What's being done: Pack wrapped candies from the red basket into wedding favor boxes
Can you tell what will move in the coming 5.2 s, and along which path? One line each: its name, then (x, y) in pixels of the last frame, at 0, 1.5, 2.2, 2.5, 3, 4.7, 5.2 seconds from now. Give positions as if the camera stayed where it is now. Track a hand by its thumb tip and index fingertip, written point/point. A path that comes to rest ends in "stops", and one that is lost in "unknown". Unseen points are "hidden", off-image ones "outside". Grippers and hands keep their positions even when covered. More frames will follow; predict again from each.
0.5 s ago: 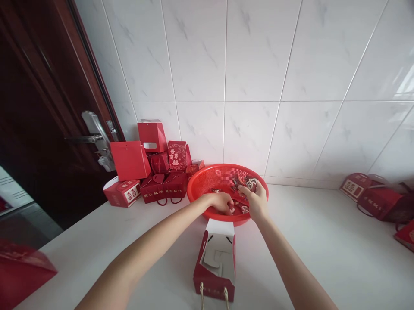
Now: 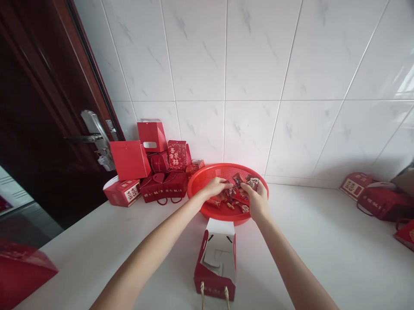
bunch of dark red wrapped candies: (247, 183) (247, 186) (249, 184) (254, 182) (254, 180) (254, 191) (260, 184)
left hand: (239, 186)/(228, 190) (221, 183)/(224, 177) (228, 207)/(231, 199) (230, 209)/(227, 199) (247, 187)/(235, 181) unknown
right hand: (241, 182)/(247, 185) (245, 182)/(248, 183) (246, 178)/(251, 180) (249, 177)/(254, 178) (246, 177)/(247, 178) (240, 198)/(239, 192) (243, 188)/(244, 186)

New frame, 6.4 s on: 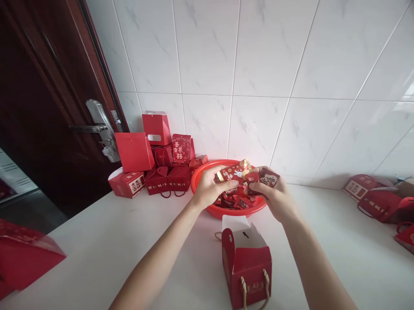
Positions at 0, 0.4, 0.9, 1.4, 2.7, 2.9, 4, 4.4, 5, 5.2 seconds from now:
red favor box with rope handles: (246, 263) (246, 263) (246, 263) (236, 279) (233, 254) (229, 252) (234, 250) (233, 247) (233, 253) (233, 253)
bunch of dark red wrapped candies: (265, 178) (269, 179) (282, 178) (286, 196) (237, 245) (232, 253) (229, 247) (227, 254) stops
red and gold snack packet: (234, 172) (235, 181) (248, 181) (250, 209) hidden hidden hidden hidden (227, 244) (227, 244)
left hand: (243, 184)/(238, 172) (243, 195)/(238, 189) (243, 202)/(236, 203) (227, 246)/(224, 247) (210, 242)/(218, 241) (209, 243)/(214, 237) (211, 240)/(215, 237) (210, 239)/(215, 235) (214, 242)/(220, 241) (213, 245)/(216, 239)
right hand: (248, 182)/(251, 175) (249, 184)/(251, 174) (257, 181)/(264, 175) (261, 210)/(265, 200) (248, 246)/(237, 254) (246, 259)/(242, 269) (241, 243)/(236, 250) (229, 234)/(226, 243) (235, 227)/(238, 218) (233, 237)/(229, 235)

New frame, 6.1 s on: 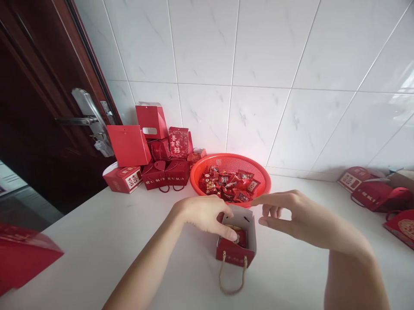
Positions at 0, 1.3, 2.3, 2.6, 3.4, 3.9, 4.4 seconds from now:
red favor box with rope handles: (237, 239) (241, 247) (249, 259) (251, 255) (252, 258) (260, 264) (265, 249)
left hand: (237, 241)/(227, 226) (251, 251)/(238, 230) (251, 246)/(244, 236) (251, 247)/(242, 234) (251, 245)/(242, 237) (275, 223)/(269, 208) (282, 229)/(282, 197)
right hand: (260, 216)/(249, 213) (253, 239)/(252, 224) (261, 226)/(257, 217) (265, 227)/(260, 225) (277, 244)/(266, 227) (265, 227)/(259, 224) (262, 209)/(261, 199)

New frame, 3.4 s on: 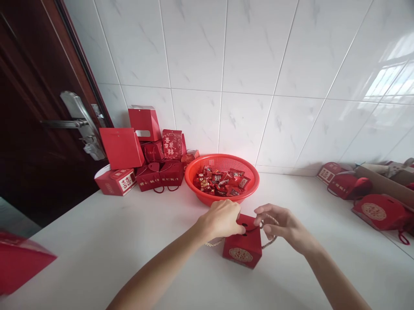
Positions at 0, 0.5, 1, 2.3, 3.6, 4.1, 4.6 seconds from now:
red favor box with rope handles: (243, 242) (250, 244) (253, 231) (279, 223) hidden hidden hidden
left hand: (243, 232)/(234, 226) (260, 207)/(257, 198) (265, 210)/(266, 187) (244, 231)/(246, 207) (142, 247)/(149, 236) unknown
right hand: (264, 227)/(255, 215) (253, 213)/(249, 213) (250, 199)/(250, 190) (286, 188)/(287, 185) unknown

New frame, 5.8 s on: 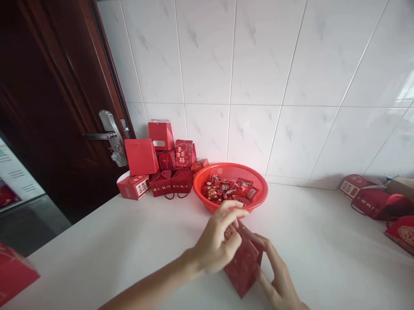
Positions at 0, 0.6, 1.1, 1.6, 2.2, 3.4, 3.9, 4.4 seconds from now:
red floral favor box with gold characters: (243, 258) (237, 247) stops
red candy packet with gold circle: hidden hidden hidden hidden (235, 186) (234, 175) (245, 175) (249, 174)
left hand: (237, 236)/(251, 219) (236, 218)/(240, 220) (236, 211)/(241, 219) (244, 205)/(251, 206) (220, 187)/(224, 187) (230, 172)/(232, 172) (224, 175)/(230, 176) (225, 197)/(228, 193)
right hand: (255, 261)/(249, 237) (254, 246)/(245, 247) (252, 246)/(244, 248) (252, 243)/(243, 245) (249, 245)/(243, 249) (248, 180)/(248, 179) (247, 169)/(248, 175) (252, 170)/(251, 173)

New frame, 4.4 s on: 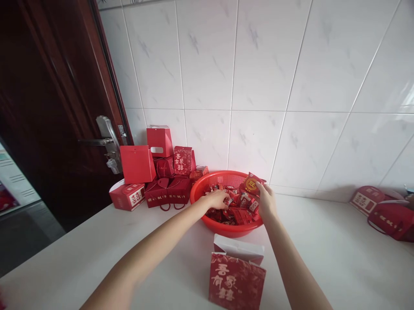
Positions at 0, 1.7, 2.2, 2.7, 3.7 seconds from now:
left hand: (226, 210)/(229, 205) (222, 222)/(231, 215) unknown

